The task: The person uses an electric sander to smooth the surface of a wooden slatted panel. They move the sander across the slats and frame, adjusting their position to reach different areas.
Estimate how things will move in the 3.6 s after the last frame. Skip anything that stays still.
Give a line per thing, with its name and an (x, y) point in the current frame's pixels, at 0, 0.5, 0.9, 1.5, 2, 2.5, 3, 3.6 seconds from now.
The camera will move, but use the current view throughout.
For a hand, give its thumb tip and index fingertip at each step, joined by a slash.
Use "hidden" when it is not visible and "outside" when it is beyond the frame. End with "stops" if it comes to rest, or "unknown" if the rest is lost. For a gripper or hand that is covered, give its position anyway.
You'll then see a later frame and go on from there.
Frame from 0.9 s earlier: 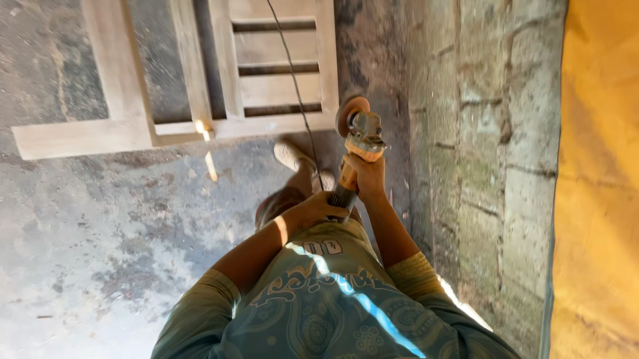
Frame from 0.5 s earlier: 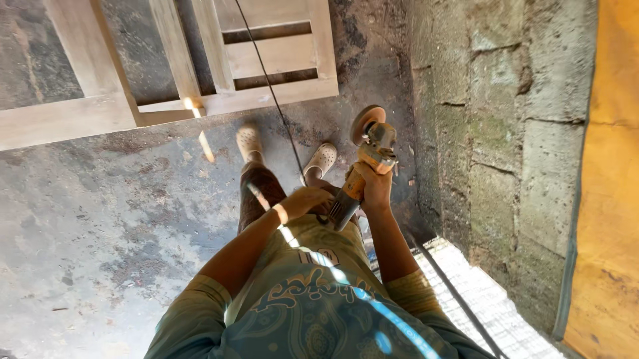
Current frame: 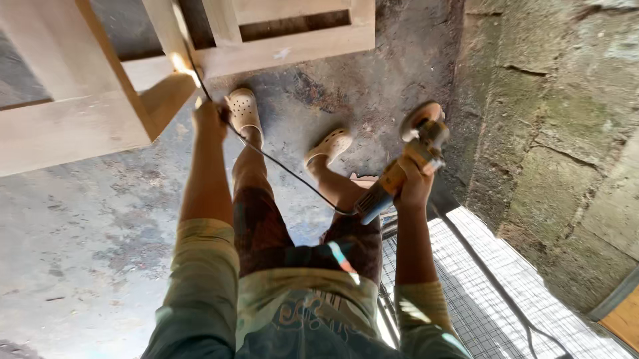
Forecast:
orange and grey electric sander: (414, 160) (298, 91) (267, 74) (311, 60) (273, 72) (289, 65) (270, 66) (227, 62)
black power cord: (232, 130) (226, 112) (226, 97) (215, 111) (214, 106) (212, 103) (208, 101) (198, 106)
left hand: (214, 99)/(214, 96) (213, 91)/(218, 111) (221, 91)/(221, 102) (213, 99)/(219, 110) (208, 94)/(216, 105) (209, 92)/(217, 103) (205, 94)/(214, 104) (194, 99)/(204, 108)
right hand: (399, 162)/(405, 150) (289, 100)/(295, 95) (263, 82)/(273, 68) (302, 69)/(306, 64) (270, 81)/(276, 73) (282, 71)/(288, 68) (261, 72)/(268, 69) (226, 71)/(235, 60)

